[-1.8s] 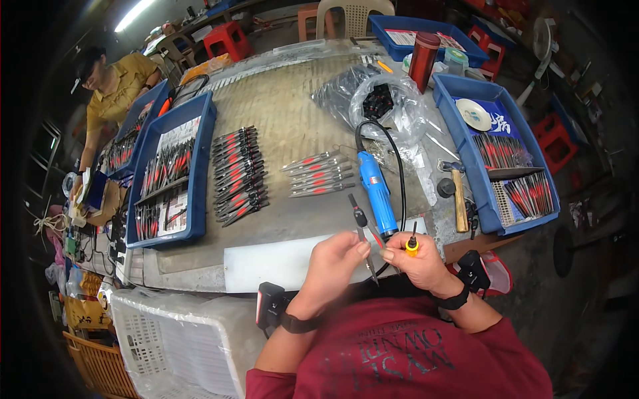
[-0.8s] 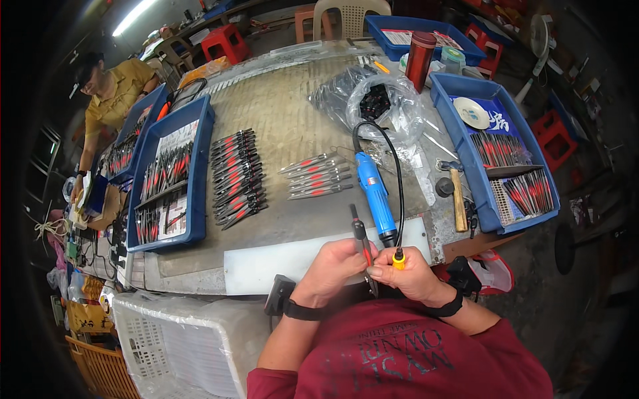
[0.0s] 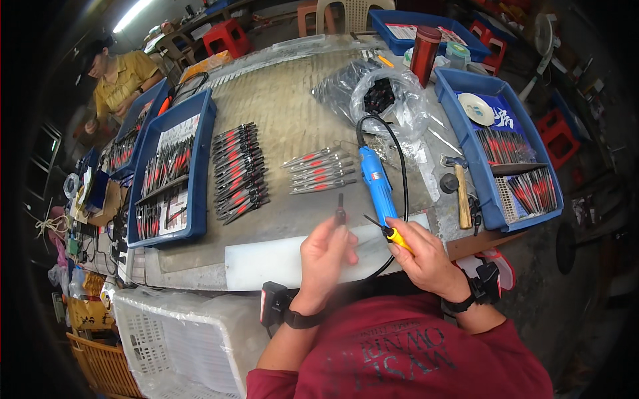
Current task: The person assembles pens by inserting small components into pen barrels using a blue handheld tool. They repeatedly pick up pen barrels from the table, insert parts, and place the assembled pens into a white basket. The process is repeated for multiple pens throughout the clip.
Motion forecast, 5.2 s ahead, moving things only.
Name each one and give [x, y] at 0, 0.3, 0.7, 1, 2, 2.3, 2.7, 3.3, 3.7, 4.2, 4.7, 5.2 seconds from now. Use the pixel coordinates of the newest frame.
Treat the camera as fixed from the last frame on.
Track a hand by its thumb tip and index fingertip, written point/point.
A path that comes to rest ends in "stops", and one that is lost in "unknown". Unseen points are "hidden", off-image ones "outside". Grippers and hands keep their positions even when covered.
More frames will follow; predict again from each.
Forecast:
red and grey drawing compass: [340, 227] [341, 229] [343, 229] [343, 229] [345, 230] [345, 231] [345, 231] [335, 223] [343, 228] [346, 225] [347, 226] [326, 217]
small yellow screwdriver: [394, 236] [390, 242] [387, 244] [387, 245] [383, 248] [384, 253] [385, 254] [390, 242] [385, 245] [380, 248] [382, 255] [425, 227]
left hand: [343, 227]/[347, 218] [347, 234]/[347, 220] [349, 237]/[348, 221] [350, 236]/[348, 222] [345, 234]/[344, 223] [344, 234]/[342, 222] [344, 234]/[343, 223] [337, 231]/[336, 218] [346, 235]/[345, 223] [343, 233]/[342, 225] [344, 233]/[342, 223] [329, 224]/[324, 211]
right hand: [393, 247]/[392, 226] [390, 250]/[390, 233] [387, 251]/[387, 233] [387, 252]/[387, 236] [382, 252]/[371, 248] [385, 249]/[371, 254] [387, 248]/[373, 256] [388, 247]/[385, 234] [382, 251]/[380, 237] [379, 250]/[368, 249] [384, 248]/[368, 256] [428, 222]/[414, 210]

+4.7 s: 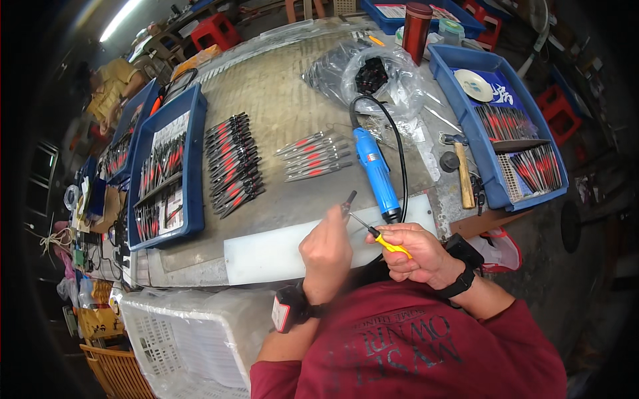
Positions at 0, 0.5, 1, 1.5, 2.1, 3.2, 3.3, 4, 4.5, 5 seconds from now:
red and grey drawing compass: [344, 211] [322, 203] [303, 184] [162, 177] [102, 310] [189, 329] [187, 325] [186, 315] [185, 312] [184, 309]
small yellow screwdriver: [381, 239] [426, 208] [435, 184] [430, 191] [430, 191] hidden hidden hidden hidden hidden
left hand: [341, 219]/[339, 208] [325, 211]/[319, 197] [313, 190]/[310, 178] [135, 135]/[146, 113] [81, 293]/[83, 295] [192, 330]/[191, 330] [189, 327]/[189, 326] [190, 318]/[187, 318] [187, 315]/[185, 314] [188, 313]/[186, 311]
right hand: [384, 233]/[368, 241] [429, 203]/[414, 191] [433, 195]/[436, 174] [445, 182]/[442, 168] [438, 179]/[432, 169] [391, 157]/[385, 147] [382, 165]/[378, 154] [340, 185]/[338, 174] [335, 189]/[336, 177] [329, 196]/[328, 186]

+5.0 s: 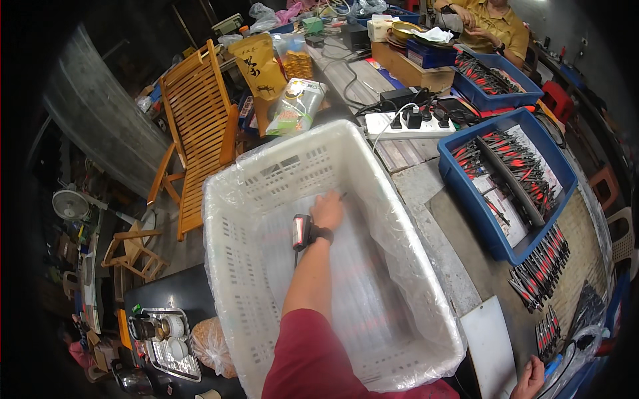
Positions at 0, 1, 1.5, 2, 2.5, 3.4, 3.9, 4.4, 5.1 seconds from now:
red and grey drawing compass: [341, 198] [339, 183] hidden hidden hidden hidden hidden hidden hidden
left hand: [339, 205]/[339, 200] [341, 186]/[342, 190] [346, 198]/[347, 202] [350, 202]/[348, 207] [350, 199]/[350, 201] [349, 198]/[350, 199] [357, 201]/[352, 205] [354, 201]/[355, 203] [353, 208]/[360, 204]
right hand: [529, 365]/[532, 358] [526, 366]/[530, 358] [524, 367]/[528, 360] [523, 367]/[527, 359] [522, 368]/[525, 361] [519, 374]/[522, 367] [521, 373]/[524, 365] [522, 371]/[523, 367] [520, 373]/[520, 368]

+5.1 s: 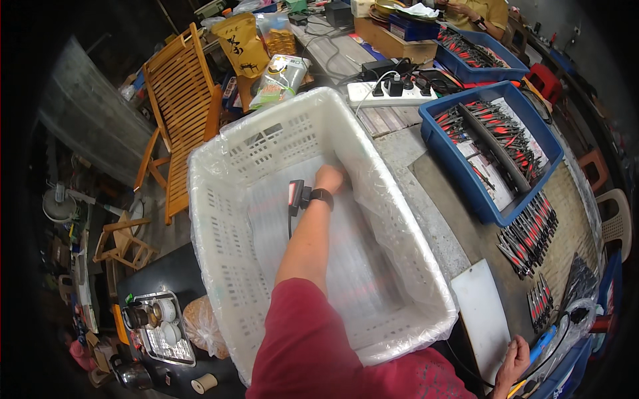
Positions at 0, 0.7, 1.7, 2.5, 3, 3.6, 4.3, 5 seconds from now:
blue electric screwdriver: [541, 344] [541, 344] [541, 344] [541, 344] [534, 348] [535, 361] [533, 359] [547, 366]
red and grey drawing compass: hidden hidden [533, 314] [533, 314] [533, 314] [533, 314] [524, 315] [532, 351]
left hand: [337, 178]/[344, 174] [317, 148]/[314, 150] [563, 331]/[566, 323] [518, 354]/[520, 347] [506, 353]/[508, 347] [507, 347]/[509, 341] [522, 314]/[528, 309] [538, 356]/[534, 355]
right hand: [514, 344]/[514, 339] [510, 355]/[512, 349] [520, 394]/[525, 390] [520, 388]/[526, 383] [523, 353]/[536, 351] [522, 362]/[543, 357] [524, 359]/[538, 357] [524, 364]/[521, 364]

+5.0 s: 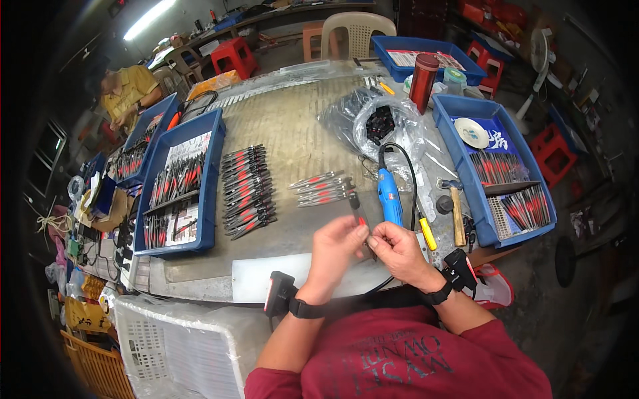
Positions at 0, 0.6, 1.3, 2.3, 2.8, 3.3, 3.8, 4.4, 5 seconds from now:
red and grey drawing compass: [361, 222] [360, 231] [357, 235] [330, 212] [337, 201] [339, 204] [327, 208] stops
red and grey drawing compass: [316, 180] [316, 180] [316, 180] [316, 180] [316, 180] [316, 180] [311, 174] [359, 194] [361, 224]
left hand: [363, 222]/[361, 226] [363, 244]/[359, 253] [355, 252]/[364, 239] [336, 222]/[343, 223] [333, 214]/[329, 202] [337, 210]/[333, 202] [314, 180]/[313, 178] [361, 201]/[361, 203] [363, 229]/[360, 239]
right hand: [369, 240]/[372, 241] [377, 250]/[383, 252] [377, 255]/[379, 257] [380, 234]/[380, 227] [389, 214]/[400, 198] [390, 215]/[399, 200] [393, 215]/[398, 200] [368, 234]/[370, 234] [376, 247]/[377, 249]

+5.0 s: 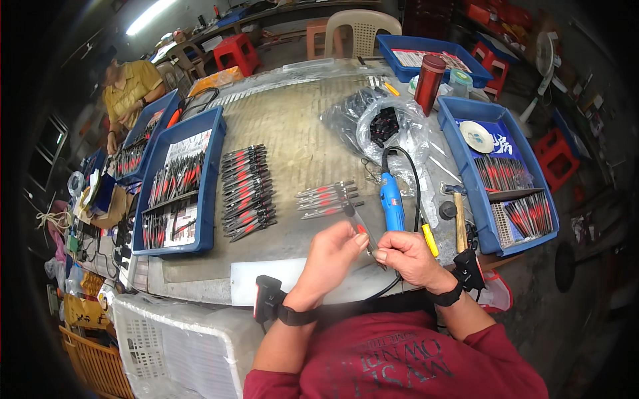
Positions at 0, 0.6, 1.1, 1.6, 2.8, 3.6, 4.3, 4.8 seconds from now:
red and grey drawing compass: [362, 231] [351, 228] [342, 240] [352, 236] [125, 283] [148, 319] [165, 325] [170, 316]
left hand: [364, 236]/[361, 246] [348, 249]/[350, 245] [343, 261]/[366, 243] [359, 244]/[368, 247] [116, 258]/[140, 267] [162, 306]/[154, 298] [171, 322]/[173, 325] [180, 313]/[182, 315]
right hand: [377, 254]/[379, 256] [385, 255]/[390, 256] [367, 272]/[364, 275] [381, 234]/[375, 221] [166, 261]/[167, 251] [175, 300]/[168, 298] [208, 212]/[198, 202] [260, 191]/[250, 183]

